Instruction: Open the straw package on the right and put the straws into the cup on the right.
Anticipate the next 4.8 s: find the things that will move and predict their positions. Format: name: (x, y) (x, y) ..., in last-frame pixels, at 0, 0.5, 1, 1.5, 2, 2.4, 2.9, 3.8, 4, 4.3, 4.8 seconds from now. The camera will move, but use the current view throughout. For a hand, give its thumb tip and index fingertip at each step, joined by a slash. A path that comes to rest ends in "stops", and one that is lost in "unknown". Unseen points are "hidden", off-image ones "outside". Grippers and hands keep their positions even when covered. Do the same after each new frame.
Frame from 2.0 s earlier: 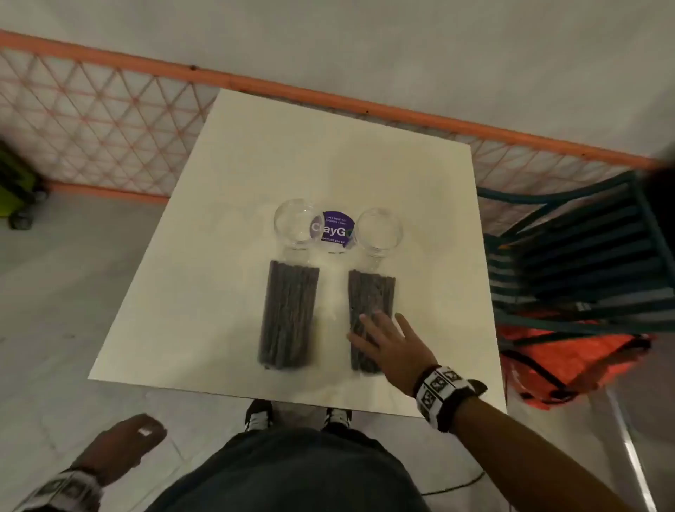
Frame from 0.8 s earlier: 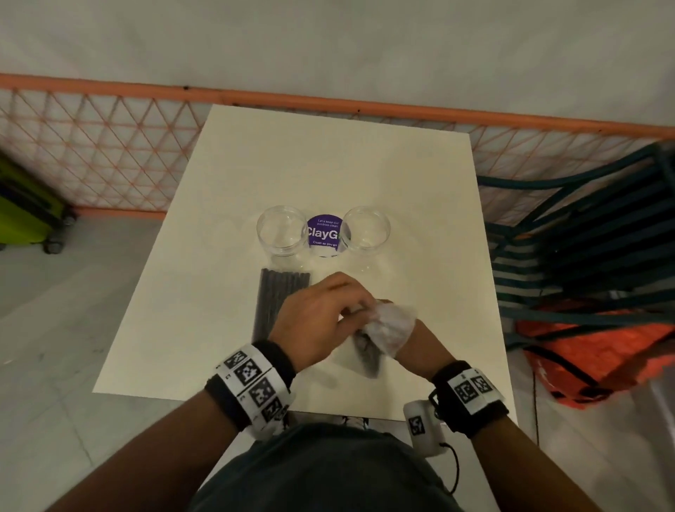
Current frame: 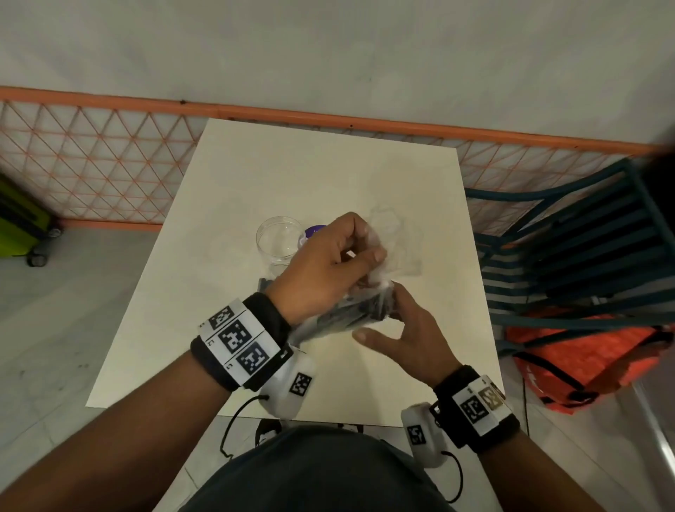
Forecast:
bundle of thin black straws: (348, 315) (368, 312) (358, 310) (352, 321) (358, 315) (359, 329) (364, 321) (366, 322) (365, 322) (362, 319) (367, 323)
clear plastic straw wrapper: (369, 287) (387, 282) (386, 275) (372, 286) (371, 305) (360, 315) (364, 315) (360, 329) (348, 337) (354, 332) (359, 336)
left hand: (378, 253)/(372, 255) (392, 261)/(384, 256) (403, 251)/(395, 249) (374, 268)/(373, 233) (364, 336)/(358, 303) (348, 336)/(349, 320) (364, 329)/(356, 311) (365, 347)/(357, 320) (371, 361)/(346, 286) (381, 336)/(368, 289) (347, 312)/(356, 313)
right hand: (357, 330)/(370, 287) (365, 345)/(382, 296) (372, 341)/(388, 288) (360, 328)/(374, 314) (361, 331)/(371, 307) (362, 343)/(365, 318) (365, 336)/(367, 323) (347, 339)/(373, 286) (349, 331)/(368, 304) (342, 335)/(357, 314) (346, 337)/(362, 316)

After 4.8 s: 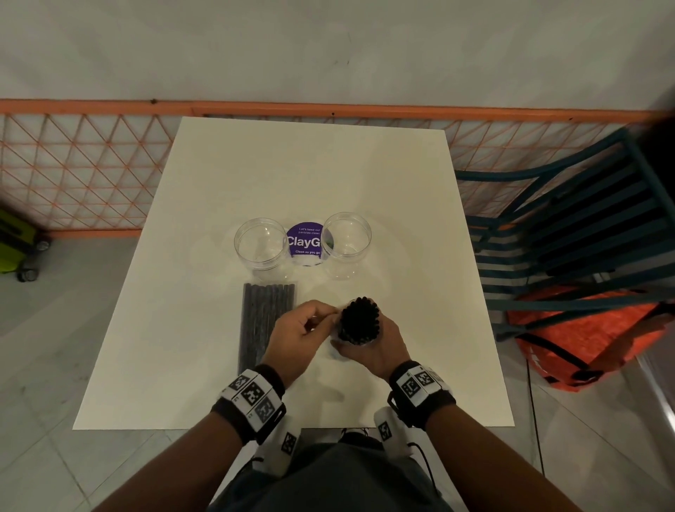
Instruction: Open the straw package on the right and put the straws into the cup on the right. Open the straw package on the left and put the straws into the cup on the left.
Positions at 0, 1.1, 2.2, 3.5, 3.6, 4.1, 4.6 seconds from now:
bundle of thin black straws: (359, 322) (341, 287) (384, 172) (361, 223) (360, 221) (359, 228) (359, 228)
clear plastic straw wrapper: (351, 336) (334, 286) (392, 129) (365, 160) (379, 151) (511, 179) (340, 308)
left hand: (332, 317)/(341, 317) (349, 342)/(345, 322) (294, 278)/(296, 272) (256, 354)/(256, 345) (253, 353)/(252, 345) (216, 369)/(217, 359) (230, 365)/(228, 359)
right hand: (334, 342)/(350, 318) (351, 291)/(385, 225) (359, 156)/(377, 145) (343, 194)/(368, 178) (364, 178)/(381, 169) (487, 193)/(502, 197) (396, 279)/(417, 287)

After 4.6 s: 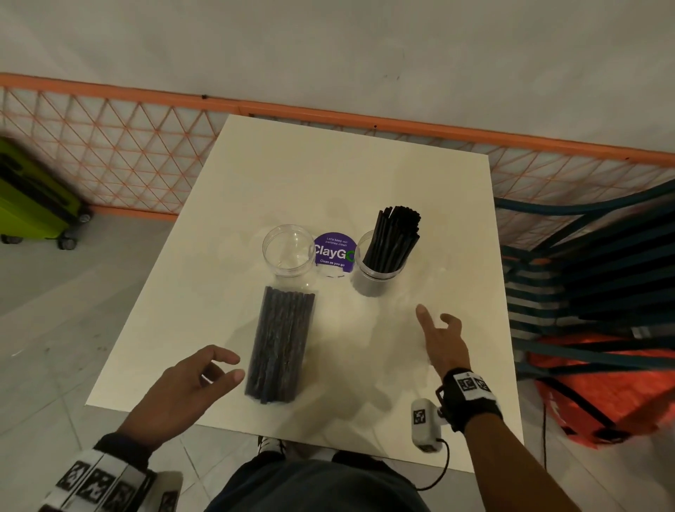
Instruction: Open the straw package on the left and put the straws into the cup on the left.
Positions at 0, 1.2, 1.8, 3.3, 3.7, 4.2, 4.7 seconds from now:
bundle of thick black straws: (281, 344) (217, 351) (206, 339) (180, 344) (200, 340) (218, 332) (239, 335)
clear plastic straw wrapper: (281, 342) (212, 349) (195, 342) (177, 328) (194, 319) (220, 317) (232, 319)
left hand: (242, 372)/(240, 364) (250, 354)/(255, 342) (262, 347)/(249, 341) (264, 287)/(265, 271) (250, 297)/(246, 240) (255, 339)/(261, 307) (256, 346)/(260, 320)
right hand: (421, 307)/(441, 316) (273, 367)/(295, 344) (247, 383)/(286, 304) (256, 359)/(282, 301) (260, 340)/(288, 304) (248, 343)/(280, 299) (244, 353)/(274, 308)

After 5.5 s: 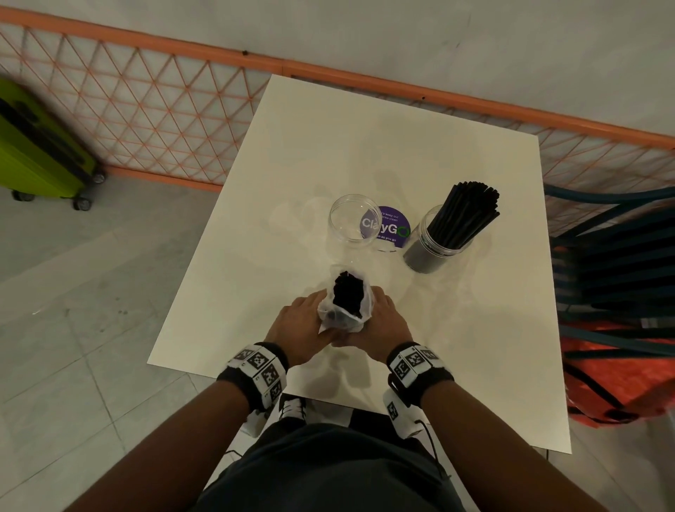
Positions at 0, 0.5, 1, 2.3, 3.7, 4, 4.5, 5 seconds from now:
bundle of thick black straws: (347, 298) (349, 290) (353, 291) (338, 300) (404, 166) (390, 181) (361, 217) (364, 214)
clear plastic straw wrapper: (345, 307) (348, 300) (351, 310) (327, 325) (427, 142) (409, 153) (452, 141) (595, 220)
left hand: (347, 327)/(335, 301) (364, 327)/(352, 270) (360, 328)/(350, 284) (348, 327)/(358, 303) (344, 141)/(346, 161) (272, 251)/(278, 254) (272, 303)/(274, 301) (291, 304)/(294, 301)
right hand: (330, 339)/(349, 287) (339, 324)/(349, 301) (347, 331)/(356, 314) (353, 308)/(317, 281) (385, 163)/(405, 153) (366, 177)/(391, 168) (390, 170)/(411, 165) (539, 220)/(524, 220)

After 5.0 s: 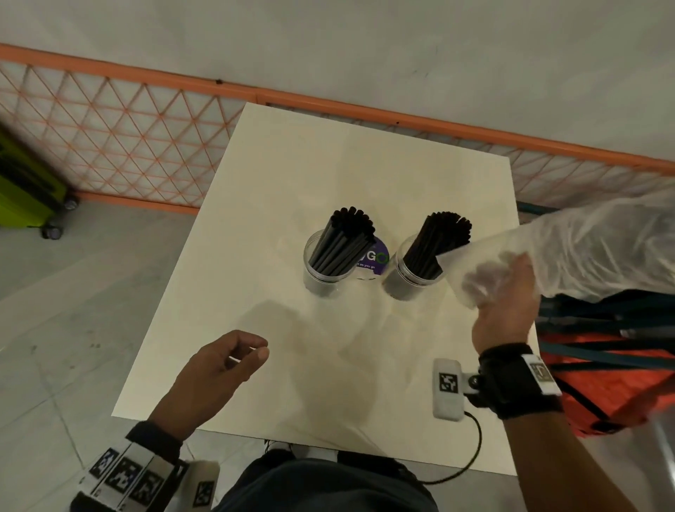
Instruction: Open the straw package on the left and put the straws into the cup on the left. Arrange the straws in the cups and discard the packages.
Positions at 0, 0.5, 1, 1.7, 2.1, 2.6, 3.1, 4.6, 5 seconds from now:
bundle of thin black straws: (432, 249) (432, 249) (432, 249) (432, 249) (432, 249) (432, 249) (432, 249) (442, 249) (456, 246)
bundle of thick black straws: (340, 247) (340, 247) (340, 247) (346, 234) (334, 238) (335, 234) (337, 243) stops
clear plastic straw wrapper: (564, 253) (476, 323) hidden hidden hidden hidden hidden hidden hidden
left hand: (264, 350)/(267, 346) (317, 336)/(306, 316) (365, 267)/(319, 208) (364, 253)/(339, 213) (358, 250)/(343, 220) (357, 248)/(334, 204) (423, 298)/(403, 260) (449, 272)/(440, 226) (462, 269)/(441, 228)
right hand: (511, 255)/(496, 255) (437, 362)/(481, 355) (457, 339)/(490, 342) (347, 244)/(365, 200) (319, 236)/(341, 204) (328, 231)/(349, 200) (469, 213)/(473, 197) (432, 240)/(445, 222) (447, 239)/(463, 216)

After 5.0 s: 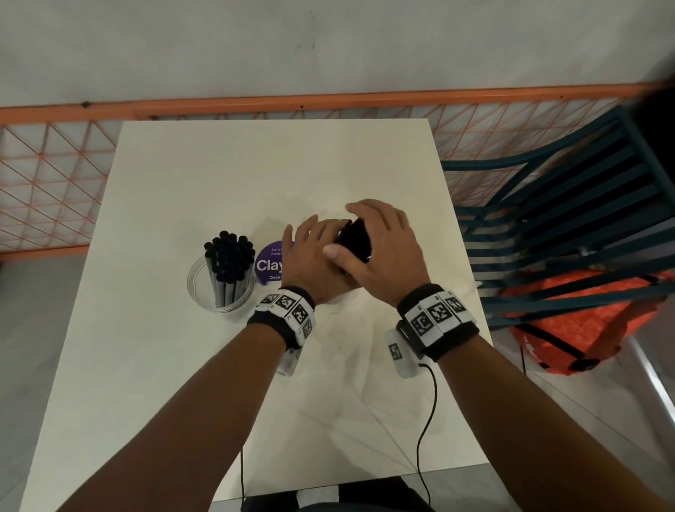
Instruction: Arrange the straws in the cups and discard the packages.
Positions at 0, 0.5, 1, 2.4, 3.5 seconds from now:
left hand: (368, 267)/(344, 223) (373, 301)/(315, 230) (363, 252)/(348, 215) (383, 284)/(330, 207) (408, 484)/(405, 430)
right hand: (330, 244)/(351, 209) (440, 310)/(448, 306) (329, 237)/(358, 220) (388, 252)/(409, 223) (422, 436)/(442, 404)

